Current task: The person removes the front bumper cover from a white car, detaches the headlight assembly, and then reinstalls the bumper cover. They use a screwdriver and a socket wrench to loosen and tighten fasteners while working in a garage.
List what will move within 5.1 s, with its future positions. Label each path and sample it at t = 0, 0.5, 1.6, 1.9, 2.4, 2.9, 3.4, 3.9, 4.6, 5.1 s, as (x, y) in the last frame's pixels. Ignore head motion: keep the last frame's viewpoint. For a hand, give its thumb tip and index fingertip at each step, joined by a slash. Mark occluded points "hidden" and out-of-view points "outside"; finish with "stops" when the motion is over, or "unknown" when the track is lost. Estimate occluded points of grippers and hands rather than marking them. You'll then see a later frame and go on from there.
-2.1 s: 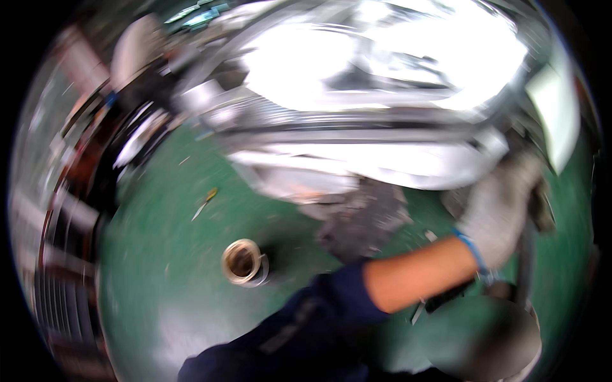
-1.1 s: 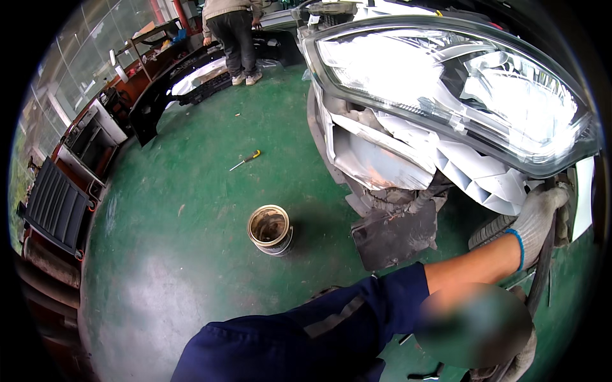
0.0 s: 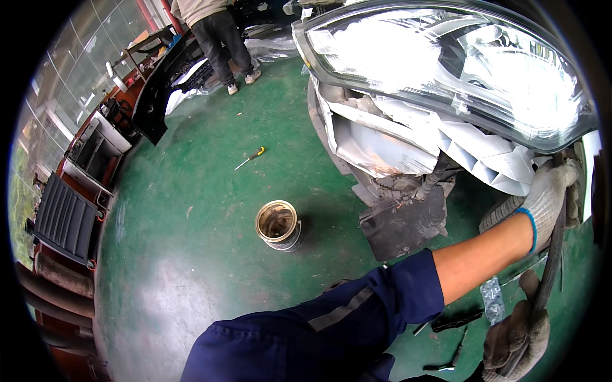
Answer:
metal body hammer: (556, 246) (555, 246) (540, 249) (540, 249) (535, 238) (529, 222) (526, 213) (524, 209) (525, 212) (520, 208)
left hand: (571, 170)/(573, 175) (570, 168)/(571, 171) (567, 168)/(569, 178) (569, 176)/(567, 187) (568, 181)/(565, 192) (558, 207)/(548, 216) (549, 214)/(538, 218) (545, 215)/(538, 217) (547, 210)/(540, 217) (539, 212)/(532, 216)
right hand: (544, 321)/(524, 273) (543, 322)/(523, 273) (522, 301)/(502, 270) (524, 296)/(502, 266) (519, 287)/(495, 265) (501, 274)/(480, 265) (479, 272)/(470, 270) (476, 269)/(467, 266) (482, 267)/(468, 262) (471, 269)/(462, 268)

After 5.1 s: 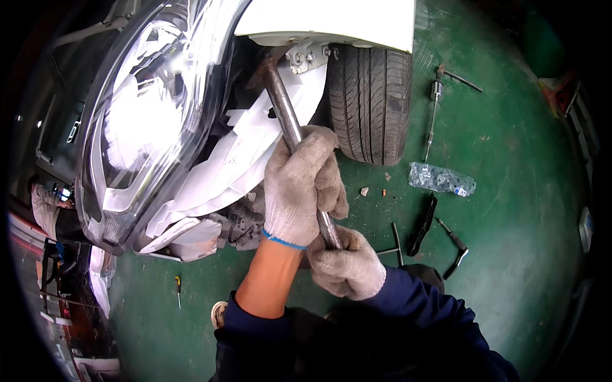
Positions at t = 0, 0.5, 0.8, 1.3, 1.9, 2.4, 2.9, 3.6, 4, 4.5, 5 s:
metal body hammer: (303, 159) (301, 166) (315, 178) (305, 168) (380, 170) (368, 132) (355, 126) (356, 125) (361, 130) (399, 178) (413, 210)
left hand: (325, 134)/(328, 142) (314, 131)/(321, 135) (308, 136)/(320, 134) (335, 159)/(343, 150) (397, 154)/(392, 150) (377, 106)/(375, 109) (373, 103)/(367, 105) (372, 111)/(368, 114) (373, 114)/(366, 117) (352, 66)/(345, 53) (360, 47)/(363, 40)
right hand: (316, 258)/(315, 259) (323, 257)/(315, 259) (361, 258)/(343, 267) (362, 261)/(351, 254) (389, 235)/(382, 238) (364, 180)/(359, 182) (338, 177)/(339, 176) (345, 182)/(342, 179) (354, 189)/(355, 190) (410, 237)/(398, 237) (416, 266)/(411, 261)

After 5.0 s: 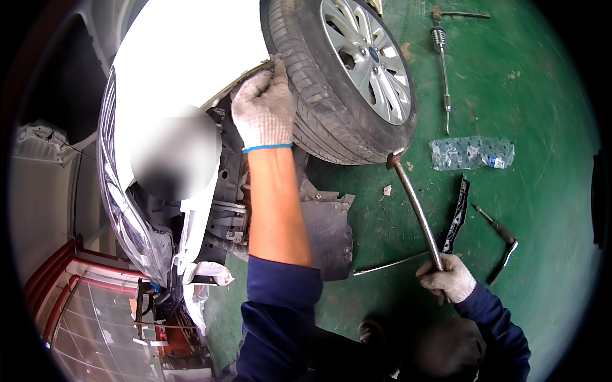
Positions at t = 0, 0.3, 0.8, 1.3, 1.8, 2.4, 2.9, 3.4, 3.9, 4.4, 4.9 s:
metal body hammer: (419, 212) (434, 194) (414, 43) (359, 87) (348, 88) (333, 121) (274, 140) (276, 132) (271, 127) (272, 123) (280, 133)
left hand: (256, 75)/(258, 64) (260, 81)/(259, 68) (263, 75)/(239, 62) (269, 69)/(246, 60) (264, 74)/(261, 71) (290, 91)/(297, 84) (264, 81)/(258, 83) (277, 81)/(265, 81) (276, 81)/(275, 91) (288, 103)/(282, 111) (301, 121)/(295, 125)
right hand: (424, 283)/(421, 276) (429, 232)/(428, 222) (396, 45)/(402, 52) (343, 83)/(349, 79) (336, 98)/(337, 90) (330, 136)/(334, 104) (270, 173)/(271, 169) (277, 168)/(274, 162) (267, 157)/(262, 136) (270, 166)/(267, 161) (286, 185)/(280, 167)

